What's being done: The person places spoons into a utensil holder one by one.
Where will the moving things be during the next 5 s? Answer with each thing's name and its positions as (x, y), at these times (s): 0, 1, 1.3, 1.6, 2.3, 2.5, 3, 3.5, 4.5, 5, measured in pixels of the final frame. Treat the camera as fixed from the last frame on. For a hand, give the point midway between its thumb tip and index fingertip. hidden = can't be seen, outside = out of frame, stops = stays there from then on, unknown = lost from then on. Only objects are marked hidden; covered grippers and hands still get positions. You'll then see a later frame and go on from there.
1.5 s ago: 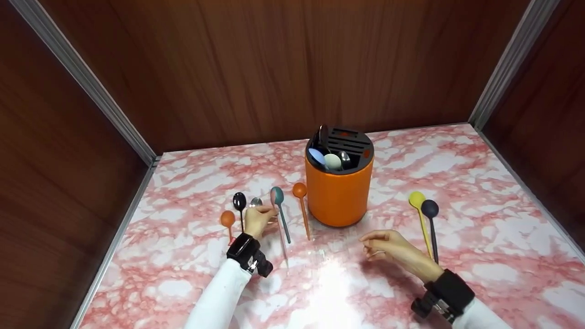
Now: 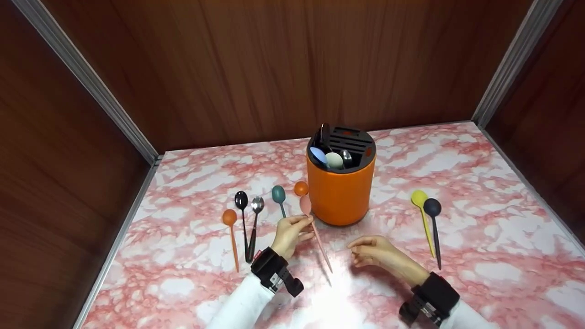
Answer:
pink spoon: (318, 238) (327, 236) (328, 236) (327, 236) (328, 223) (327, 218) (326, 206) (327, 190) (333, 168) (328, 149)
left hand: (318, 216) (327, 221) (328, 221) (327, 220) (327, 209) (326, 205) (324, 190) (324, 173) (331, 150) (326, 132)
right hand: (353, 245) (339, 253) (339, 253) (340, 253) (343, 243) (344, 239) (344, 226) (343, 211) (349, 187) (355, 198)

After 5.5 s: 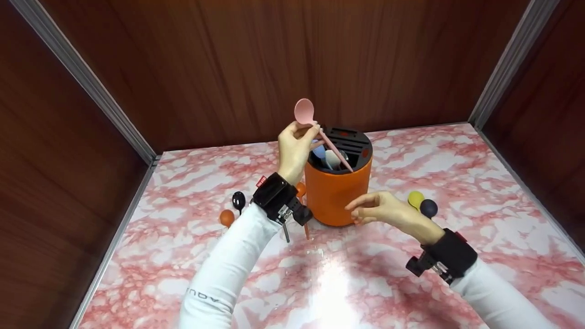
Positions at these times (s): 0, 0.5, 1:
pink spoon: (324, 135) (328, 136) (339, 148)
left hand: (323, 123) (330, 125) (343, 139)

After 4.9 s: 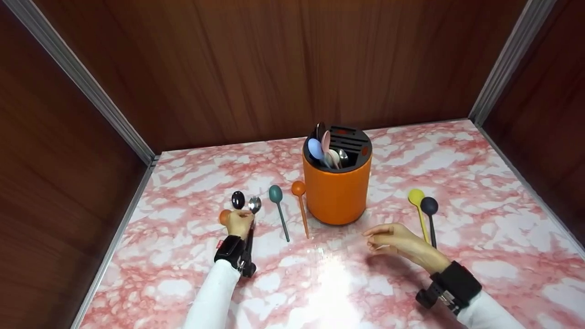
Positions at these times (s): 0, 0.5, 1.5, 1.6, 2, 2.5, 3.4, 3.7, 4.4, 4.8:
steel spoon with black handle: (252, 227) (253, 224) (259, 228) (259, 228) (263, 226) (272, 222) (290, 223) (292, 226) stops
right hand: (370, 235) (372, 235) (373, 237) (373, 237) (372, 237) (367, 236) (325, 238) (315, 242) (309, 242) (310, 240)

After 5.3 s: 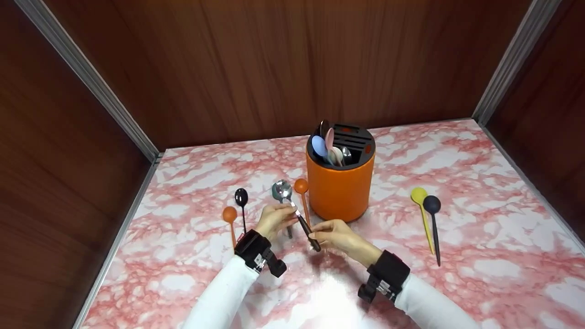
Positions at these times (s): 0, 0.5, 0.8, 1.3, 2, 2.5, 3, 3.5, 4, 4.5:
steel spoon with black handle: (299, 216) (300, 207) (301, 202) (303, 188) (304, 172) (306, 160) (299, 146) (286, 135) (286, 132) (296, 137)
left hand: (301, 206) (302, 198) (303, 191) (305, 177) (307, 160) (309, 148) (301, 136) (287, 128) (286, 123) (296, 130)
right hand: (314, 232) (315, 224) (316, 218) (319, 206) (322, 190) (325, 180) (329, 178) (345, 200) (354, 206) (359, 209)

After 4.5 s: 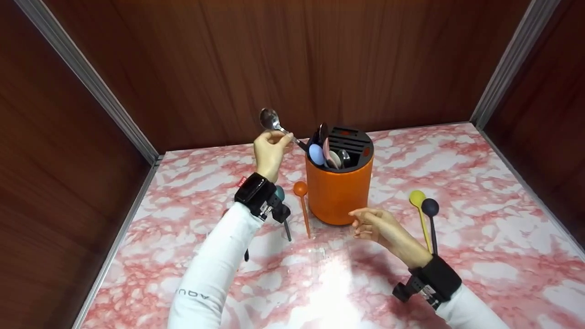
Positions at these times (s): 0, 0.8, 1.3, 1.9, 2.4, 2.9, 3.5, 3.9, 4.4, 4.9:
steel spoon with black handle: (295, 140) (340, 148) stops
teal spoon: (286, 225) (286, 225) (286, 225) (286, 225) (286, 225) (286, 225) (282, 211) (282, 211) (284, 213) (291, 213)
left hand: (295, 133) (298, 153) (283, 171) (282, 193) (281, 204) (284, 205) (286, 206) (287, 206) (292, 205) (300, 203)
right hand: (358, 212) (360, 216) (363, 218) (364, 221) (364, 224) (367, 226) (363, 228) (357, 230) (347, 230) (330, 229)

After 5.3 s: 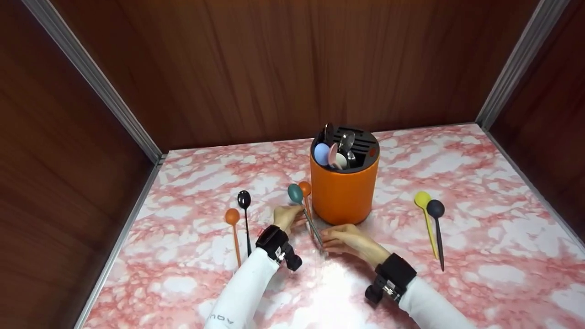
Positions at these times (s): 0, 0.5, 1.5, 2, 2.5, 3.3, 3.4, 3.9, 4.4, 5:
teal spoon: (307, 215) (312, 217) (315, 213) (313, 207) (313, 201) (311, 192) (311, 190) (309, 180) (305, 175) (290, 156)
left hand: (309, 205) (314, 207) (318, 204) (317, 197) (316, 189) (313, 179) (313, 177) (311, 169) (305, 162) (290, 145)
right hand: (327, 232) (325, 233) (327, 231) (326, 226) (327, 221) (325, 213) (325, 212) (327, 206) (331, 210) (343, 216)

